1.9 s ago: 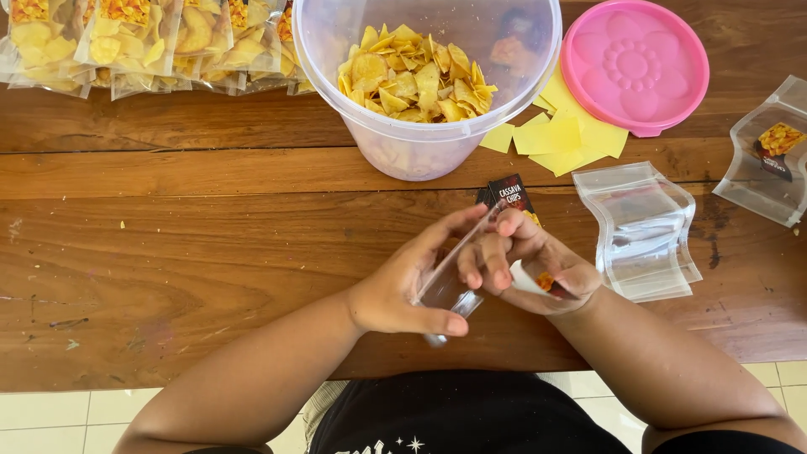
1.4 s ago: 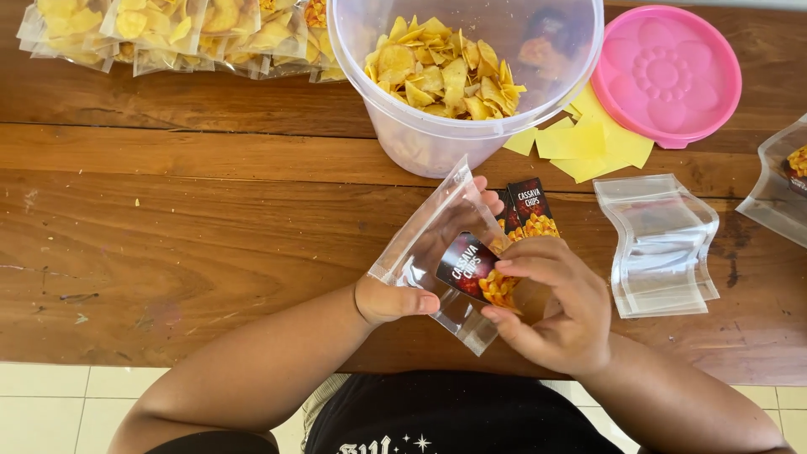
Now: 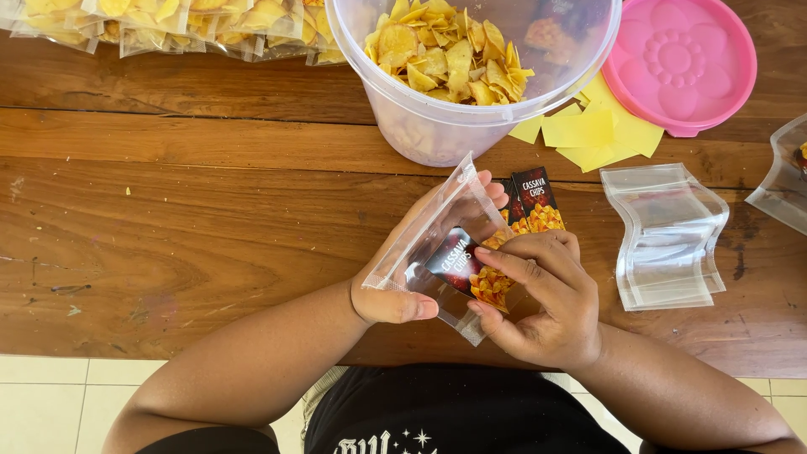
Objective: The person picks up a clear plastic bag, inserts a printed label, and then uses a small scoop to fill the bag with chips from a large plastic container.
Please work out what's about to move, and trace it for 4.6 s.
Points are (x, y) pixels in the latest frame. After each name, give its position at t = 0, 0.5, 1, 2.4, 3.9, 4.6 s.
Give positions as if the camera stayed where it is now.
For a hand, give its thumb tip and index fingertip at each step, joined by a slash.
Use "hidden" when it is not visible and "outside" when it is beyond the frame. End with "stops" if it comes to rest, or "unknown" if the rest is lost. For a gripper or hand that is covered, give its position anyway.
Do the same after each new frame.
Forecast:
clear plastic zip bag: (444, 250) (448, 249) (449, 249) (420, 228) (417, 233) (422, 236)
printed cassava chips label: (472, 269) (469, 269) (468, 269) (431, 243) (432, 249) (435, 252)
left hand: (439, 308)/(471, 177) (439, 310)/(471, 181) (440, 308)/(471, 184) (372, 245)/(460, 156) (372, 235)/(471, 166) (376, 236)/(478, 175)
right hand: (469, 300)/(482, 256) (464, 300)/(478, 255) (459, 300)/(473, 252) (459, 380)/(448, 291) (465, 365)/(464, 259) (445, 382)/(435, 266)

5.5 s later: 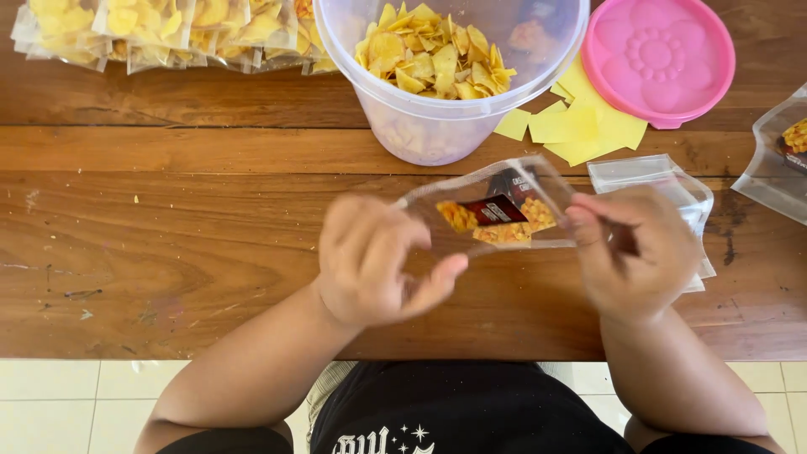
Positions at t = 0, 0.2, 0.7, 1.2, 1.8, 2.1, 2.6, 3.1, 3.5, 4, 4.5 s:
clear plastic zip bag: (485, 208) (414, 229) (409, 212) (410, 215) (418, 214) (417, 216) (416, 216) (412, 214) (413, 212) (413, 221) (416, 196)
printed cassava chips label: (482, 212) (401, 227) (407, 216) (402, 218) (403, 218) (403, 219) (406, 218) (403, 219) (404, 217) (405, 220) (418, 195)
left hand: (460, 263)/(419, 245) (488, 271)/(463, 263) (474, 260)/(465, 268) (478, 260)/(460, 270) (474, 262)/(453, 279) (479, 273)/(455, 282) (480, 274)/(452, 283) (479, 279)/(458, 277) (478, 277)/(453, 277) (488, 299)/(457, 281) (456, 269)/(445, 253)
right hand: (575, 206)/(582, 200) (482, 272)/(483, 263) (475, 275)/(473, 245) (473, 284)/(471, 251) (482, 266)/(466, 255) (481, 263)/(466, 254) (477, 263)/(463, 257) (475, 263)/(465, 250) (477, 266)/(464, 255) (465, 271)/(455, 254) (456, 256)/(462, 269)

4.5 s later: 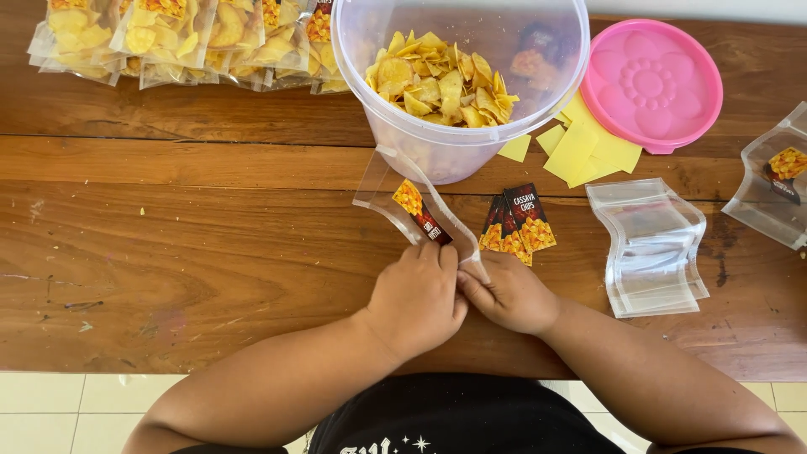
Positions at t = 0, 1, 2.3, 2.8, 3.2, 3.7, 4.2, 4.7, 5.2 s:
clear plastic zip bag: (419, 214) (446, 224) (414, 328) (457, 324) (493, 316) (482, 319) (466, 311) (433, 240) (441, 315)
printed cassava chips label: (421, 213) (447, 222) (415, 334) hidden hidden hidden hidden hidden hidden
large translucent plastic tub of chips: (456, 76) (456, 76) (456, 76) (456, 76) (456, 76) (456, 76) (456, 76) (456, 76) (457, 138)
left hand: (457, 287)/(446, 270) (465, 276)/(450, 279) (452, 325)/(492, 282) (474, 346)/(519, 278) (456, 379)/(501, 302) (481, 364)/(506, 267) (476, 361)/(493, 266) (464, 280)/(457, 195) (432, 379)/(495, 279)
right hand: (458, 274)/(463, 286) (486, 259)/(501, 289) (458, 294)/(451, 272) (471, 359)/(460, 335) (556, 335)/(513, 355) (478, 426)/(470, 344) (474, 427)/(440, 309) (495, 296)/(480, 233) (446, 174)/(428, 169)

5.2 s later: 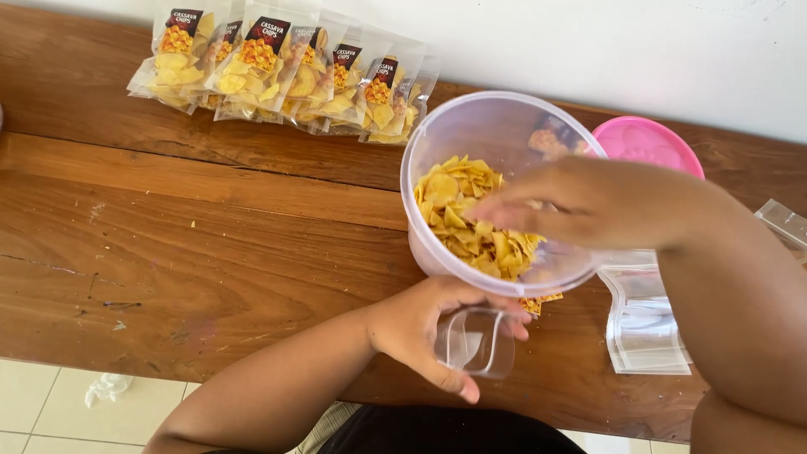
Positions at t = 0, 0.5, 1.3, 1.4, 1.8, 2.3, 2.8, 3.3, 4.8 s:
clear plastic zip bag: (477, 343) (480, 355) (456, 320) (456, 319) (447, 317) (457, 310) (458, 310) (458, 311) (464, 319)
small pinch of yellow chips: hidden hidden (504, 185) (515, 210) (448, 310) (456, 323) (456, 324) (457, 324) (462, 329)
left hand: (467, 400)/(526, 316) (461, 412)/(530, 338) (436, 361)/(511, 302) (439, 355)/(512, 303) (434, 366)/(503, 311) (435, 363)/(507, 291) (440, 369)/(514, 295) (444, 368)/(513, 295) (447, 378)/(518, 297)
right hand: (495, 222)/(468, 217) (444, 248)/(424, 190) (481, 197)/(457, 181) (496, 228)/(483, 209) (466, 303)/(434, 294) (475, 256)/(427, 184) (469, 248)/(432, 203) (477, 254)/(448, 234) (467, 259)/(453, 241)

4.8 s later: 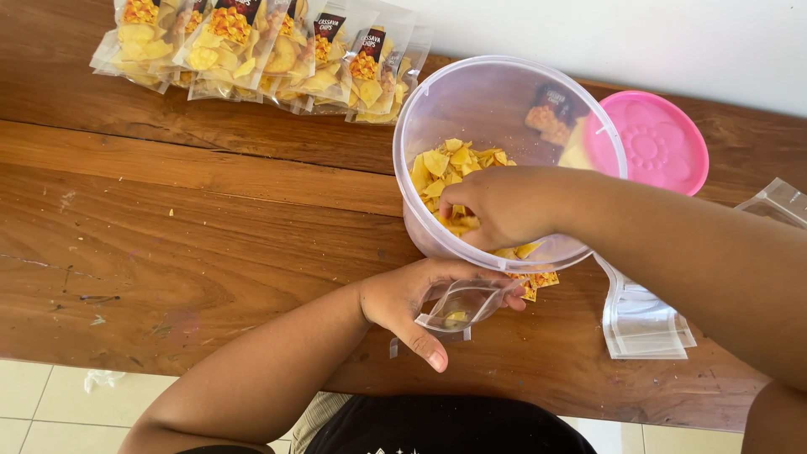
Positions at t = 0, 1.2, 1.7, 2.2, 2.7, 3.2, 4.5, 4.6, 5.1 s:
clear plastic zip bag: (458, 308) (453, 304) (441, 311) (438, 324) (441, 327) (441, 318) (430, 317) (433, 319) (472, 325)
printed cassava chips label: hidden (448, 328) (427, 340) hidden hidden hidden (433, 340) hidden hidden
bunch of large yellow chips: hidden (509, 186) (549, 225) (477, 297) (466, 295) (470, 289) (435, 323) (437, 321) (468, 333)
left hand: (439, 370)/(515, 284) (428, 342)/(510, 277) (430, 328)/(503, 288) (430, 357)/(501, 334) (431, 357)/(499, 331) (427, 357)/(500, 329) (417, 343)/(494, 318) (418, 351)/(486, 329) (444, 401)/(519, 334)
right hand: (461, 243)/(448, 224) (514, 205)/(506, 168) (574, 239)/(544, 180) (490, 312)/(468, 289) (480, 311)/(461, 276) (483, 298)/(464, 271) (462, 369)/(460, 315) (461, 362)/(458, 333) (538, 297)/(520, 332)

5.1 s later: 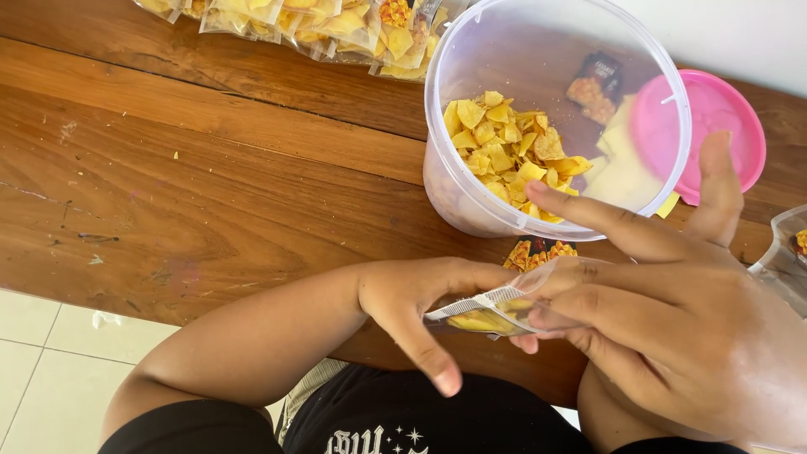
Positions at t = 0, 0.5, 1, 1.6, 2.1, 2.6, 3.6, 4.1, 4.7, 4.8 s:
clear plastic zip bag: (489, 313) (526, 273) (462, 291) (479, 339) (485, 336) (492, 331) (482, 295) (484, 286) (472, 284) (466, 291)
bunch of large yellow chips: (484, 320) (510, 280) (449, 296) (462, 329) (457, 331) (464, 327) (467, 299) (470, 295) (448, 307) (443, 310)
bunch of large yellow chips: hidden hidden hidden hidden hidden hidden (553, 168) (548, 183) (548, 194) (555, 184)
left hand: (449, 390)/(538, 327) (480, 357)/(528, 301) (450, 354)/(536, 286) (448, 383)/(531, 347) (453, 390)/(539, 347) (458, 387)/(541, 342) (458, 350)/(538, 302) (457, 338)/(541, 292) (449, 304)/(536, 285) (429, 286)/(536, 284)
right hand: (573, 291)/(545, 327) (592, 296)/(597, 310) (494, 308)/(496, 325) (510, 201)/(486, 174) (542, 205)/(563, 197) (532, 215)/(529, 195) (559, 184)/(552, 149) (555, 186)/(557, 163) (564, 182)/(557, 169) (566, 180)/(586, 156)

